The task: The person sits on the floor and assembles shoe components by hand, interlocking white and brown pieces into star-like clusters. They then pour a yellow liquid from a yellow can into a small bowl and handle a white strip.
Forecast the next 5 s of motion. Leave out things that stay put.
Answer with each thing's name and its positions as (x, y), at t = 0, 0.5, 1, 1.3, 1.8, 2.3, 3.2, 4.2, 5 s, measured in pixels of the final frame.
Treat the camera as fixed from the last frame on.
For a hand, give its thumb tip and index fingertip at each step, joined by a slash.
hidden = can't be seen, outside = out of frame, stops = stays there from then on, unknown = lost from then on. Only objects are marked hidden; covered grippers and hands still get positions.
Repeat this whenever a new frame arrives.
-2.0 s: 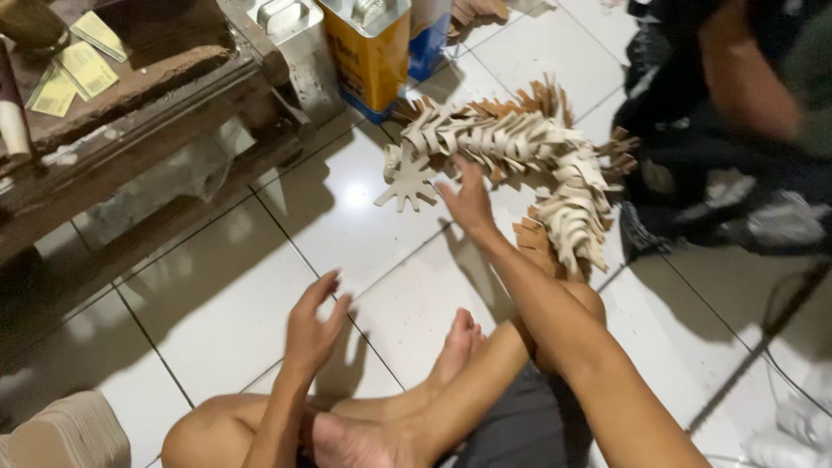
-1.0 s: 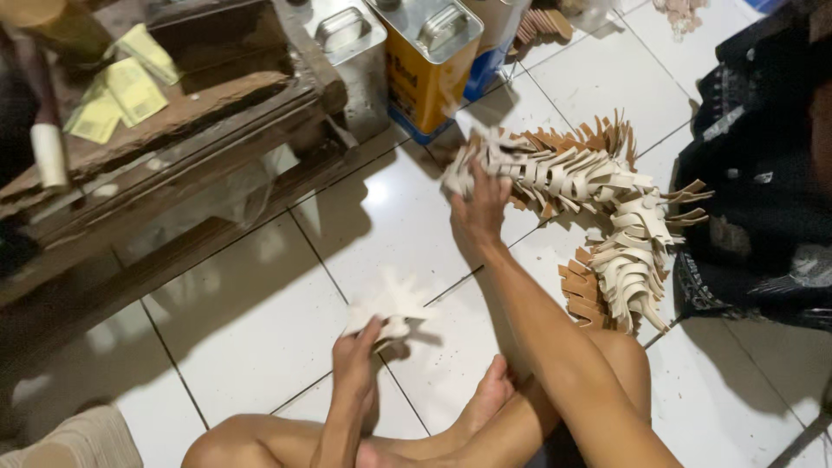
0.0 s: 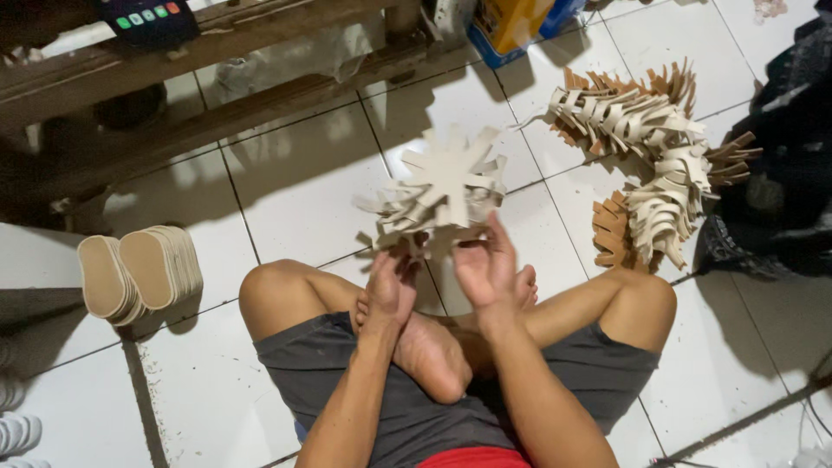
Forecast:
small bunch of cream and brown sandal uppers: (449, 208) (436, 249) (440, 260) (450, 261) (545, 210) (442, 247) (448, 264) (385, 135) (397, 143)
cream fringed sandal upper: (393, 221) (401, 246) (410, 274) (412, 273) (413, 279) (418, 270) (432, 276) hidden hidden
cream fringed sandal upper: (452, 169) (476, 170) (476, 170) (476, 170) (476, 170) (476, 170) (476, 170) (476, 170) (481, 188)
left hand: (399, 248)/(406, 239) (411, 259)/(422, 253) (425, 277)/(425, 258) (431, 278)/(430, 263) (377, 282)/(387, 282) (417, 279)/(437, 277) (406, 243)/(447, 253) (403, 245)/(409, 238) (467, 239)/(462, 230)
right hand: (494, 212)/(484, 205) (460, 261)/(466, 244) (455, 286)/(454, 270) (449, 296)/(450, 276) (531, 236)/(535, 231) (443, 276)/(446, 269) (457, 243)/(452, 257) (387, 167)/(391, 165) (493, 200)/(498, 188)

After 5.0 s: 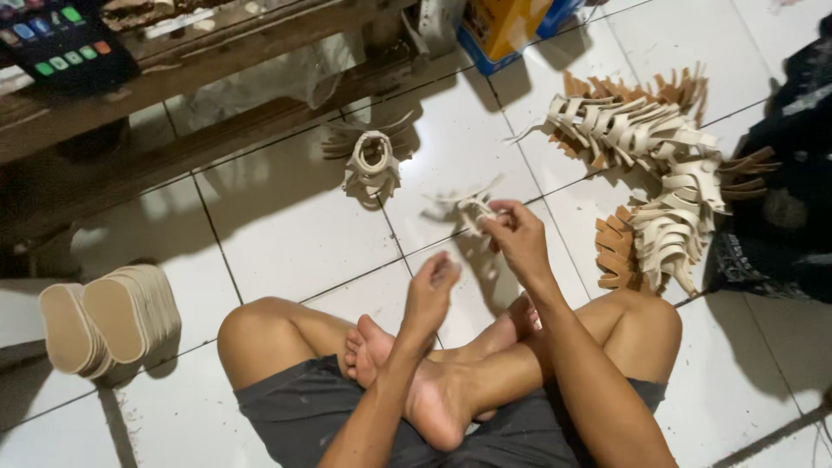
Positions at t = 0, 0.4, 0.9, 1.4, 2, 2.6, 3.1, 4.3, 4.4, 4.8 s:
cream fringed sandal upper: (471, 208) (418, 269) (423, 275) (371, 132) stops
small stack of cream and brown sandal uppers: (576, 117) (576, 117) (576, 117) (576, 117) (576, 117) (548, 153) (533, 166) (441, 257) stops
left hand: (456, 267)/(451, 254) (394, 276)/(413, 265) (422, 268)/(424, 261) (360, 158)/(352, 148) (540, 121)/(531, 108) (542, 170)/(540, 165) (533, 187)/(522, 181) (443, 301)/(442, 296) (452, 304)/(452, 289) (416, 297)/(407, 279)
right hand: (483, 223)/(488, 209) (487, 272)/(480, 257) (430, 271)/(434, 253) (414, 181)/(423, 154) (568, 149)/(606, 134) (561, 184)/(559, 180) (533, 192)/(534, 199) (478, 279)/(473, 260) (457, 310)/(450, 282) (433, 312)/(441, 291)

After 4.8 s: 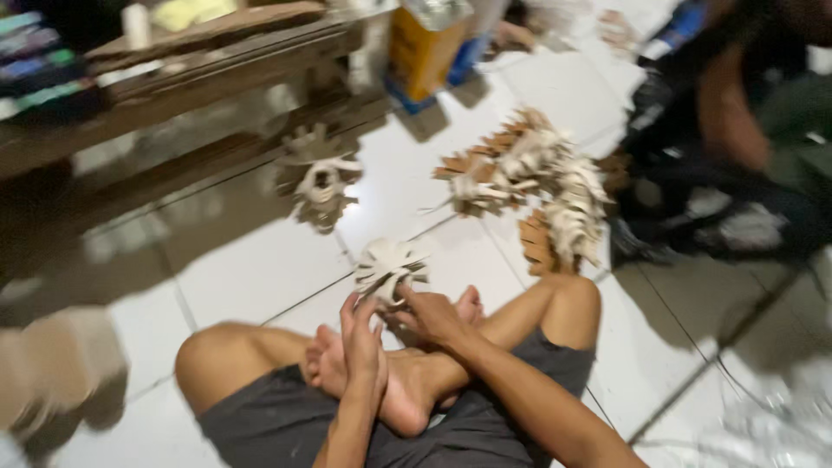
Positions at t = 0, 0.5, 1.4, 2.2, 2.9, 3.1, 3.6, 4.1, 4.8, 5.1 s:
small stack of cream and brown sandal uppers: (391, 269) (395, 282) (373, 270) (392, 287) (382, 288) (382, 292) (373, 281) (353, 241) (317, 161) (332, 157)
left hand: (371, 304)/(362, 292) (382, 299)/(387, 290) (392, 286)/(393, 273) (385, 290)/(393, 286) (394, 295)/(398, 285) (388, 290)/(393, 284) (390, 292)/(394, 280) (380, 272)/(392, 264) (325, 170)/(321, 171) (337, 168)/(319, 149)
right hand: (389, 318)/(394, 300) (391, 302)/(402, 313) (394, 288)/(399, 276) (397, 273)/(402, 289) (397, 275)/(403, 299) (407, 257)/(413, 276) (393, 283)/(405, 293) (379, 266)/(375, 264) (327, 233)/(312, 205) (467, 201)/(479, 180)

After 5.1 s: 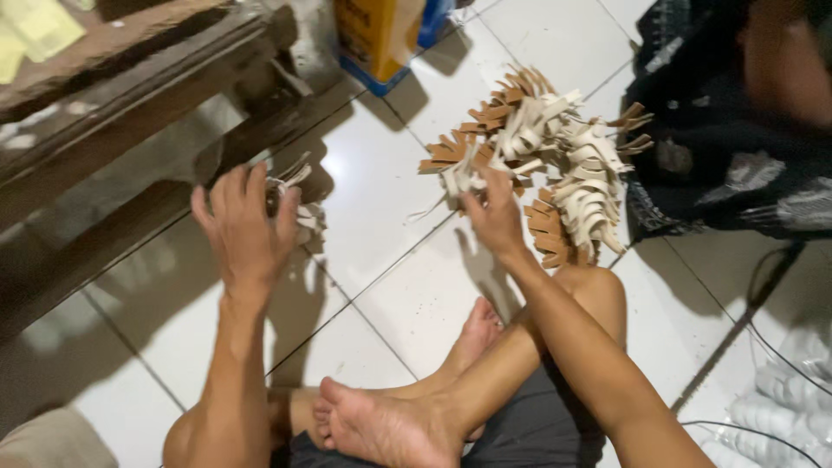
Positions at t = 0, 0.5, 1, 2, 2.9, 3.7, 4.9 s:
cream fringed sandal upper: (455, 172) (464, 175) (394, 241) (234, 174) (223, 176) stops
large bunch of cream and brown sandal uppers: (526, 126) (526, 126) (526, 126) (526, 126) (520, 128) (521, 124) (403, 249)
white tie strip: (425, 211) (441, 216) (462, 223) (505, 201) stops
left hand: (296, 194)/(268, 172) (456, 201)/(452, 195) (353, 248)/(359, 240) (274, 218)/(262, 203) (415, 268)/(414, 268) (433, 263)/(430, 264) (413, 299)/(404, 299)
right hand: (463, 193)/(473, 166) (461, 199)/(464, 185) (498, 188)/(495, 185) (456, 219)/(455, 210) (515, 157)/(529, 136) (511, 168)/(540, 121) (429, 281)/(438, 257)

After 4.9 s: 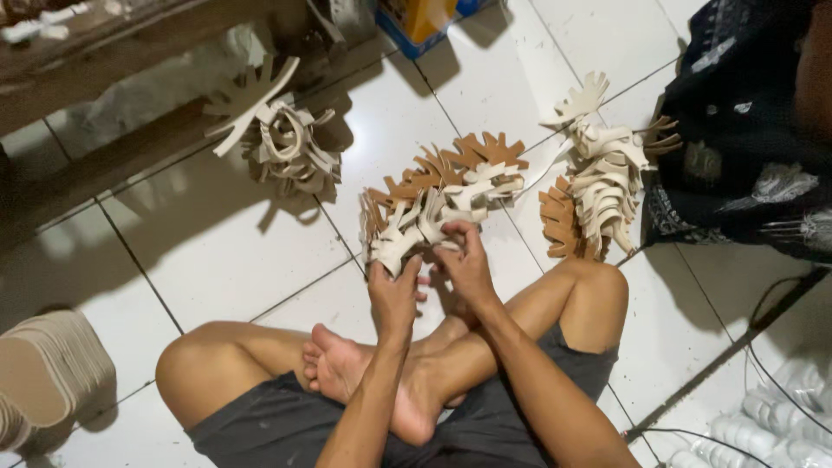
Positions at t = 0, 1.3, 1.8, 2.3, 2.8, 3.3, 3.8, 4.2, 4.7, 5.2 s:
large bunch of cream and brown sandal uppers: (416, 214) (396, 218) (405, 202) (401, 216) (397, 231) (385, 236) (262, 299) (216, 216) (202, 227) (187, 245)
loose cluster of brown and cream sandal uppers: (487, 172) (487, 174) (487, 174) (493, 170) (491, 166) (554, 157) (516, 169) stops
white tie strip: (546, 169) (546, 169) (546, 169) (456, 210) (453, 230) (638, 122) (600, 154) (490, 226) (456, 256) (378, 285)
left hand: (419, 261)/(409, 261) (420, 238)/(413, 229) (438, 237)/(435, 251) (428, 239)/(418, 245) (418, 246)/(411, 252) (409, 259)/(397, 261) (317, 333)/(294, 304) (236, 248)/(228, 241) (215, 234)/(214, 256) (268, 280)/(265, 266)
right hand: (437, 248)/(449, 226) (436, 245)/(421, 240) (437, 231)/(437, 224) (455, 218)/(456, 212) (458, 218)/(455, 209) (642, 115)/(633, 115) (642, 147)/(625, 144) (531, 207)/(527, 207) (414, 288)/(401, 259) (216, 258)/(196, 204)

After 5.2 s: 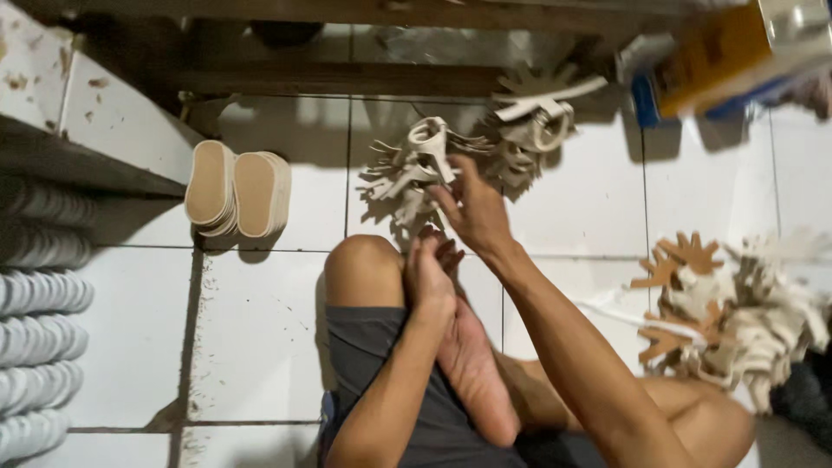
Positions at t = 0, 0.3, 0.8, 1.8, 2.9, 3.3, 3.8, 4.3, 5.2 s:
large bunch of cream and brown sandal uppers: (416, 175) (411, 168) (414, 166) (415, 154) (418, 143) (413, 150) (421, 148) (410, 163) (432, 232)
left hand: (432, 237)/(431, 225) (424, 205)/(426, 202) (430, 198)/(429, 202) (412, 186)/(408, 194) (419, 186)/(406, 190) (413, 196)/(407, 193) (417, 195)/(415, 191) (410, 212)/(423, 211) (393, 273)/(425, 284)
right hand: (427, 198)/(444, 150) (427, 164)/(437, 137) (452, 139)/(461, 118) (455, 151)/(457, 157) (445, 158)/(446, 137) (431, 180)/(436, 149) (441, 170)/(449, 153) (457, 205)/(458, 194) (438, 311)/(445, 276)

